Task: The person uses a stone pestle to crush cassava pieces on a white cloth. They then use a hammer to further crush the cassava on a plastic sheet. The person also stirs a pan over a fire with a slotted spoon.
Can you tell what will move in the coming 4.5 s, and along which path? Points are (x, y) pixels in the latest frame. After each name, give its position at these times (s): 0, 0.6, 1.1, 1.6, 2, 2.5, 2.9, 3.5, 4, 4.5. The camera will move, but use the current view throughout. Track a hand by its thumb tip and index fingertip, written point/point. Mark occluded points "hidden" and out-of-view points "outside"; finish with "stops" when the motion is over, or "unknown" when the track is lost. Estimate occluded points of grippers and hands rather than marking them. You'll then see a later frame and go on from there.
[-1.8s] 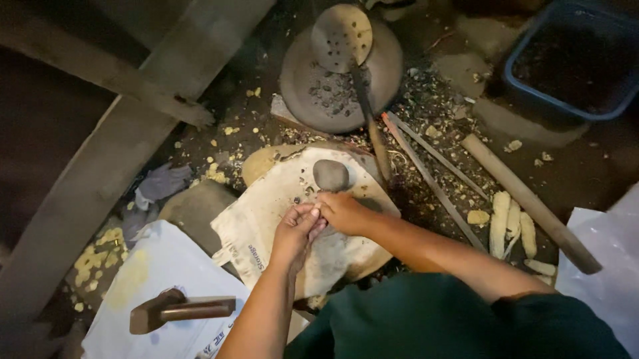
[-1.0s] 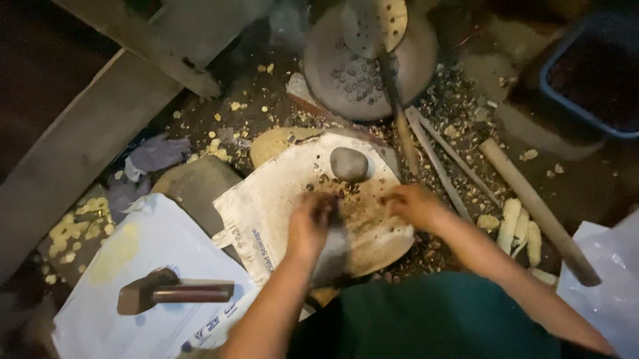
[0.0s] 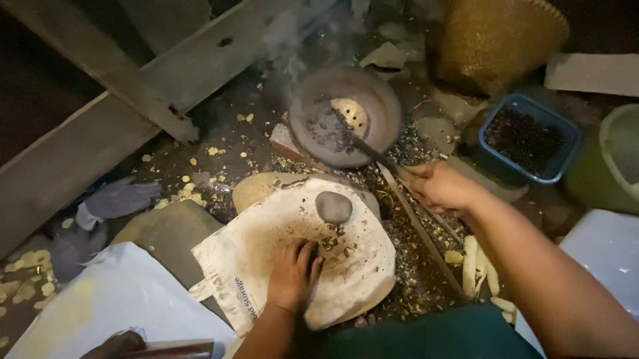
slotted metal spoon with long handle: (365, 148) (392, 112) (370, 151) (361, 141) (364, 137) (362, 141) (389, 144) (359, 146) (362, 142) (366, 141)
right hand: (410, 183)/(403, 172) (436, 174)/(443, 177) (414, 161)/(413, 175) (404, 165)/(402, 167) (411, 168)/(408, 165) (415, 170)/(410, 167) (428, 176)/(429, 174) (414, 179)/(408, 174) (418, 177)/(413, 171) (420, 173)/(415, 168)

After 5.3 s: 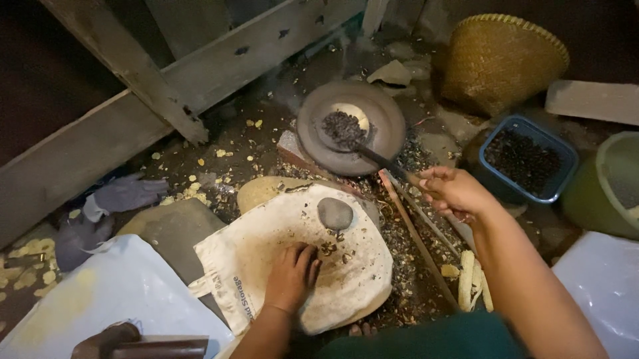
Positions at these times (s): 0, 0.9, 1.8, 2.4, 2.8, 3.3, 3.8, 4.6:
slotted metal spoon with long handle: (369, 153) (374, 153) (371, 159) (381, 162) stops
round grey stone pestle: (334, 213) (334, 213) (334, 213) (334, 213) (334, 213) (329, 212) (335, 235) (322, 241)
left hand: (320, 260)/(313, 246) (319, 261)/(314, 247) (318, 262)/(311, 241) (346, 287)/(350, 272) (301, 248)/(308, 234) (295, 232)/(299, 231) (314, 246)/(311, 245) (310, 247)/(307, 241)
right hand: (423, 184)/(419, 180) (424, 184)/(422, 183) (435, 190)/(429, 182) (333, 132)/(352, 128) (340, 139)/(345, 135) (327, 240)/(320, 210) (334, 249)/(334, 225) (319, 251)/(319, 229)

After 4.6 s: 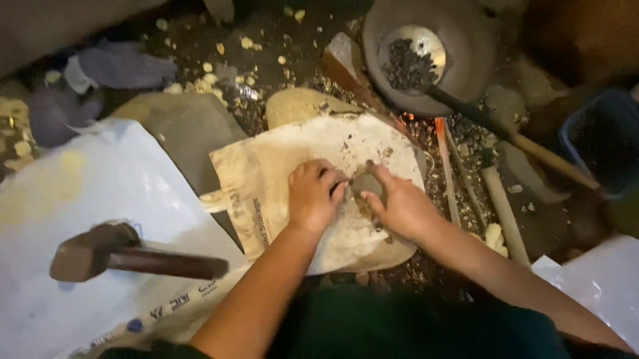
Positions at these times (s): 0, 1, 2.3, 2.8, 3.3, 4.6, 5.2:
round grey stone pestle: (367, 185) (342, 184) (351, 172) (350, 170) (344, 181) (372, 150) (372, 150)
left hand: (345, 187)/(341, 180) (320, 190)/(321, 176) (328, 187)/(324, 183) (312, 192)/(321, 183) (323, 187)/(317, 158) (342, 199)/(329, 185) (295, 169)/(305, 171)
right hand: (363, 196)/(366, 170) (343, 200)/(336, 175) (348, 188)/(346, 161) (344, 178)/(346, 155) (345, 195)/(340, 168) (353, 205)/(350, 195) (349, 175)/(337, 158)

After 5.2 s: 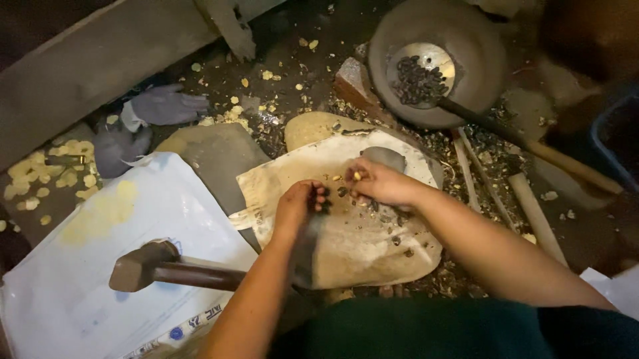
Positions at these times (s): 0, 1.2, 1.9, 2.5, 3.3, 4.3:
metal hammer with brown handle: (168, 270) (168, 270) (162, 244) (123, 207) (37, 207) (83, 231)
left hand: (310, 183)/(320, 185) (265, 166)/(277, 155) (148, 212)/(151, 202) (132, 231)/(116, 222) (147, 227)/(138, 223) (107, 250)/(103, 246)
right hand: (358, 187)/(348, 171) (337, 192)/(328, 176) (188, 253)/(208, 236) (152, 216)/(171, 199) (93, 216)/(107, 211) (118, 239)/(137, 217)

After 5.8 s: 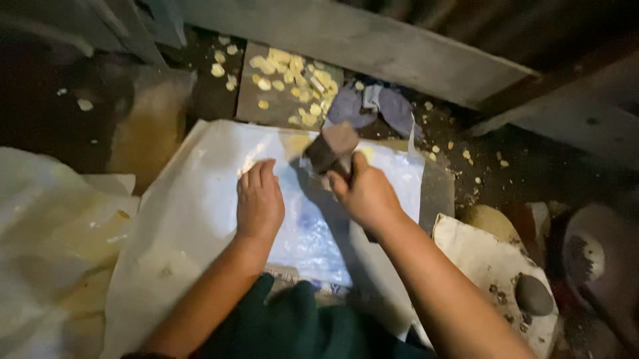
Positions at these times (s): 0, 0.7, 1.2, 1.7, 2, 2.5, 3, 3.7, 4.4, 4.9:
slotted metal spoon with long handle: (589, 284) (589, 284) (589, 284) (592, 310) (603, 309) (601, 308) (602, 314) stops
round grey stone pestle: (534, 295) (534, 295) (534, 295) (534, 295) (534, 295) (534, 295) (534, 295) (534, 295) (534, 295) (527, 317)
metal hammer with brown handle: (334, 153) (349, 261) (373, 259) stops
white plastic sheet with yellow chips: (270, 214) (281, 235) (404, 240) stops
left hand: (275, 178)/(273, 161) (287, 200)/(274, 174) (273, 194)/(263, 173) (432, 243)/(460, 206) (460, 294)/(488, 291) (491, 305)/(506, 298) outside (527, 267)/(536, 280) (490, 307)/(496, 301) (487, 306)/(491, 297)
right hand: (330, 179)/(350, 173) (343, 281)/(360, 261) (394, 298)/(402, 281) outside outside outside (569, 248)/(592, 249) (598, 288)/(585, 273) (550, 344)/(550, 323) (530, 327)/(537, 307)

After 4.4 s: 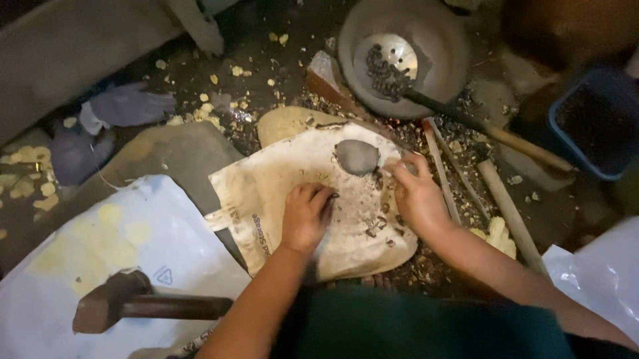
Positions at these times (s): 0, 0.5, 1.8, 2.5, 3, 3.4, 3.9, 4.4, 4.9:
round grey stone pestle: (356, 157) (366, 179) (348, 181) (330, 187) (338, 189) (325, 191) (332, 182) (328, 182) (333, 168)
left hand: (332, 201)/(333, 191) (329, 202)/(328, 191) (321, 196)/(317, 186) (315, 201)/(310, 181) (320, 192)/(316, 187) (310, 199)/(307, 186) (310, 190)/(309, 183) (310, 196)/(309, 178) (312, 188)/(312, 178)
right hand: (397, 185)/(381, 168) (365, 191)/(361, 166) (345, 200)/(348, 174) (334, 199)/(329, 178) (342, 205)/(336, 180) (333, 201)/(327, 179) (334, 198)/(336, 178) (329, 194)/(328, 169) (331, 184)/(334, 162)

